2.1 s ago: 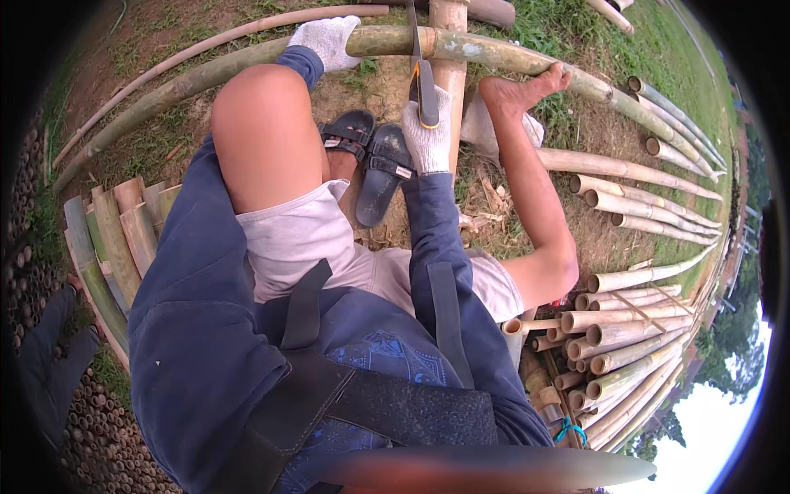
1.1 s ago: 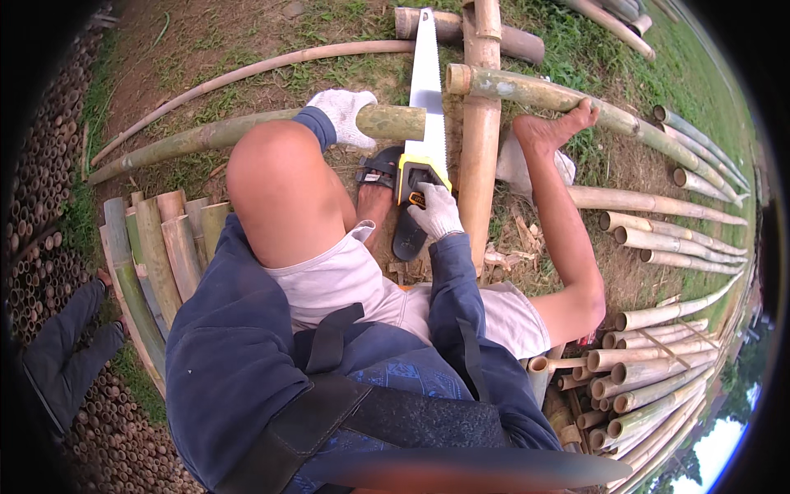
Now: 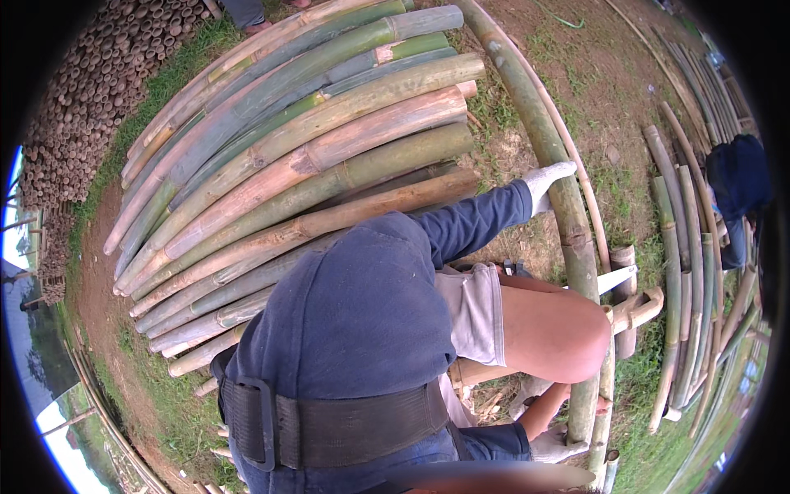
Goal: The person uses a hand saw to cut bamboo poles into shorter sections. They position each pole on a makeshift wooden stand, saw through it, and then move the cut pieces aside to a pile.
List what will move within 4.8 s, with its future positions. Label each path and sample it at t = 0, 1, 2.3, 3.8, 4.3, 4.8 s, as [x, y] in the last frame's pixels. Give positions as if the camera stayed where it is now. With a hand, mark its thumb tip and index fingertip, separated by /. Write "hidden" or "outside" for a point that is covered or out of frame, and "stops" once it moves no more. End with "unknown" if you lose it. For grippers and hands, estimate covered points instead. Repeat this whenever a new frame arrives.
hand saw with yellow and black handle: [614, 279] [614, 279] [614, 279] [606, 337] [526, 478] [477, 454]
green bamboo section: [562, 198] [283, 144] hidden hidden hidden hidden
long green bamboo pole: [601, 426] [601, 426] [601, 426] [601, 426] [629, 476] [628, 436]
left hand: [572, 164]/[572, 168] [222, 158]/[249, 150] [516, 238]/[527, 226] [557, 317]/[565, 314] [579, 333]/[611, 335] [569, 249]/[600, 255]
right hand: [583, 426]/[591, 434] [605, 95]/[600, 95] [554, 422]/[561, 412] [520, 322]/[516, 314] [497, 437]/[495, 431] [458, 427]/[446, 436]

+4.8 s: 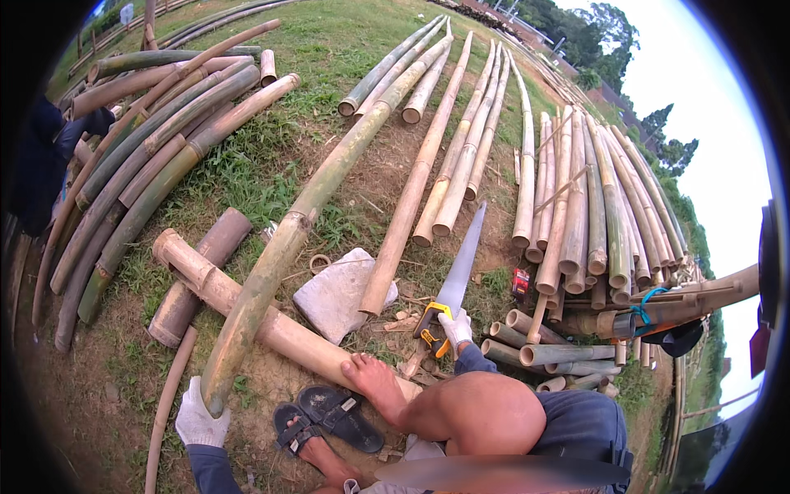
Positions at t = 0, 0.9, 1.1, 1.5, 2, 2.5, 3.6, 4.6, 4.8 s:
long green bamboo pole: [321, 185] [316, 249] [309, 251] [281, 281] [284, 305] [257, 350] [234, 367] [230, 279] [220, 280]
left hand: [222, 413]/[193, 380] [284, 393]/[244, 351] [271, 396]/[237, 362] [223, 461]/[192, 440] [277, 393]/[237, 352] [259, 417]/[227, 384] [218, 478]/[181, 450] outside/[144, 474] [177, 465]/[139, 446]
right hand: [441, 316]/[456, 311] [417, 452]/[391, 428] [417, 453]/[387, 431] [430, 429]/[397, 413] [353, 376]/[354, 367] [344, 361]/[351, 353] [333, 172]/[317, 184] [307, 296]/[302, 282] [321, 296]/[317, 280]

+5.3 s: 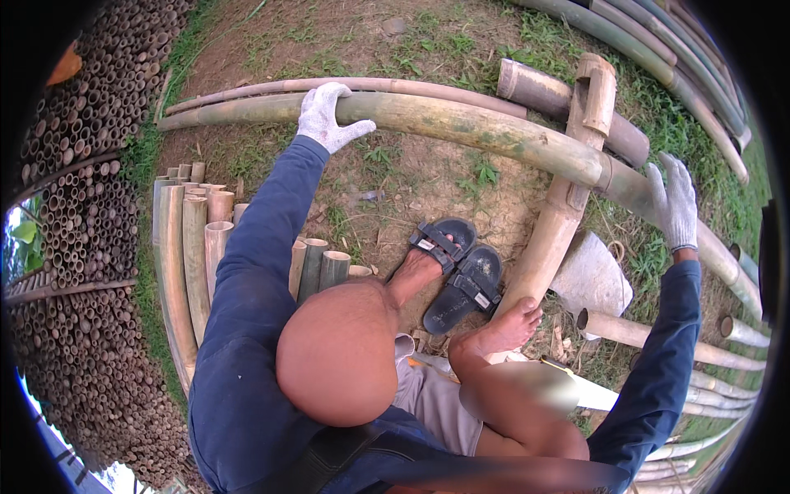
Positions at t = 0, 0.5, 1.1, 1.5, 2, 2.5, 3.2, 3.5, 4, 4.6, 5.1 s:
hand saw with yellow and black handle: [589, 394] [589, 394] [589, 394] [589, 394] [589, 394] [589, 394] [589, 394] [589, 394] [589, 394] [591, 445] [602, 210]
long green bamboo pole: [574, 161] [570, 172] [574, 174] [604, 191] [604, 191] [604, 191] [597, 187] [590, 185] [595, 188] [612, 197] [574, 177]
thin tan bamboo stick: [358, 84] [358, 84] [335, 89] [364, 68] [328, 101] [342, 104] [377, 105] [380, 100] [369, 102] [364, 99] [338, 102]
left hand: [366, 121]/[348, 92] [433, 98]/[430, 68] [420, 114]/[429, 90] [441, 90]/[447, 67] [368, 122]/[384, 103] [396, 131]/[399, 98] [452, 156]/[467, 103] [454, 152]/[468, 100] [454, 152]/[467, 100] [446, 150]/[462, 99] [457, 153]/[470, 106]
right hand: [645, 179]/[655, 157] [642, 173]/[643, 169] [643, 173]/[643, 168] [616, 165]/[628, 130] [501, 149]/[497, 108] [514, 156]/[524, 118] [519, 403]/[535, 403] [509, 395]/[523, 391] [528, 389]/[535, 385] [550, 465]/[562, 466] [537, 312]/[560, 302]

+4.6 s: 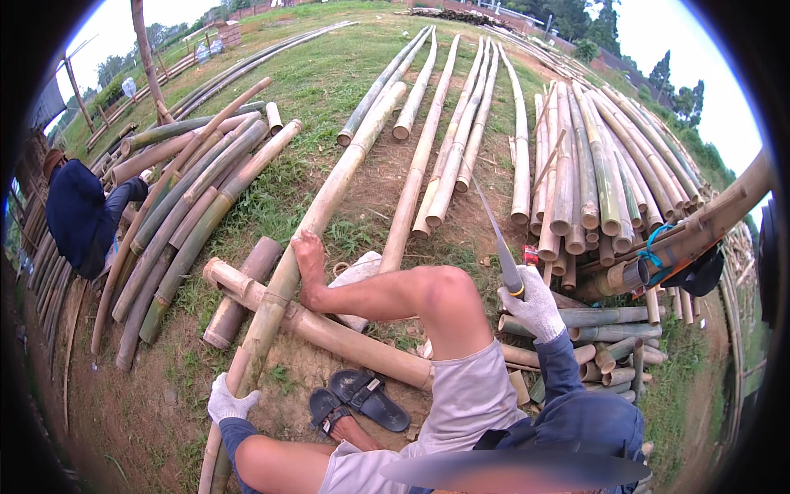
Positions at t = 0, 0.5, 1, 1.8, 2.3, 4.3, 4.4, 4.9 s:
hand saw with yellow and black handle: [501, 247] [282, 304] [268, 349] [272, 366] [260, 354] [250, 355] [270, 359] [276, 331]
long green bamboo pole: [281, 287] [269, 315] [266, 320] [265, 322] [261, 323] [255, 321] [260, 322] [274, 308]
thin tan bamboo stick: [215, 438] [211, 455] [210, 461] [210, 457] [208, 450] outside stops
left hand: [257, 397]/[224, 376] [258, 391]/[228, 373] [258, 390]/[229, 372] [258, 391]/[227, 374] [250, 388]/[216, 369] [251, 391]/[223, 368] [253, 392]/[226, 371] [264, 371]/[237, 351]
right hand: [495, 293]/[501, 277] [322, 354]/[320, 337] [302, 387]/[295, 356] [300, 393]/[286, 364] [289, 388]/[274, 358] [290, 390]/[273, 363] [302, 388]/[284, 360] [325, 360]/[309, 335]

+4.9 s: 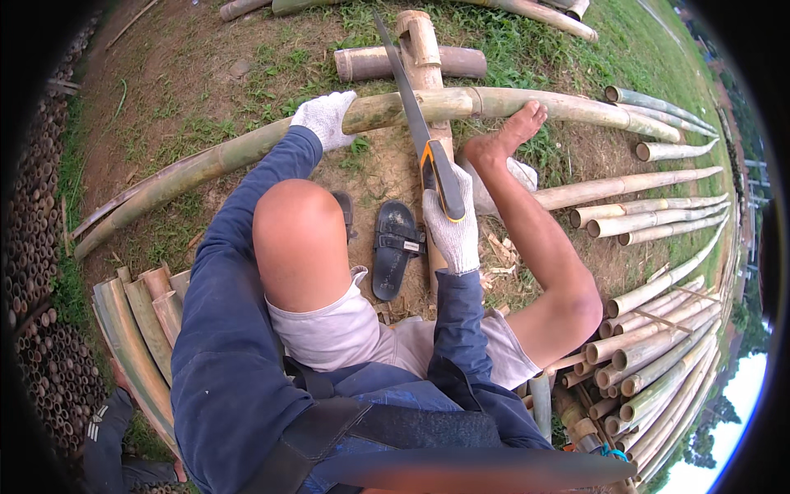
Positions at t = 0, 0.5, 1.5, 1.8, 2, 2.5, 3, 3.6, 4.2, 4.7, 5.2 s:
hand saw with yellow and black handle: [417, 123] [430, 220] [414, 137] [433, 221] [407, 95] [417, 138] [441, 216] [435, 216] [430, 224] [428, 233] [416, 146]
right hand: [425, 196]/[442, 164] [436, 313]/[455, 281] [409, 185]/[427, 156] [435, 299]/[447, 272] [408, 153]/[424, 121] [426, 205]/[442, 175] [446, 282]/[457, 255] [444, 299]/[448, 272] [435, 316]/[453, 287] [430, 315]/[448, 287] [421, 218]/[431, 188]

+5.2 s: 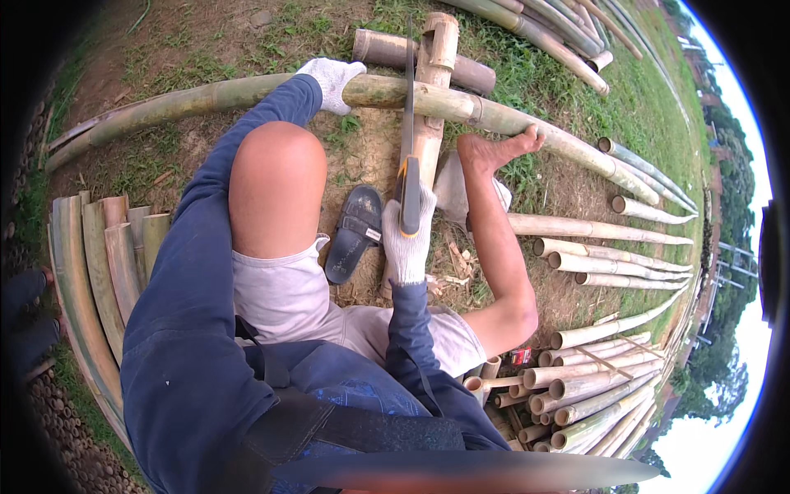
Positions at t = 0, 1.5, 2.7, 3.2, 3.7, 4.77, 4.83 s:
hand saw with yellow and black handle: [409, 136] [397, 203] [406, 165] [401, 211] [406, 158] [408, 103] [409, 113]
right hand: [393, 206]/[411, 180] [378, 300]/[396, 270] [394, 231]/[416, 206] [394, 294]/[417, 268] [397, 239]/[414, 210] [393, 152]/[412, 131] [392, 180]/[411, 156]

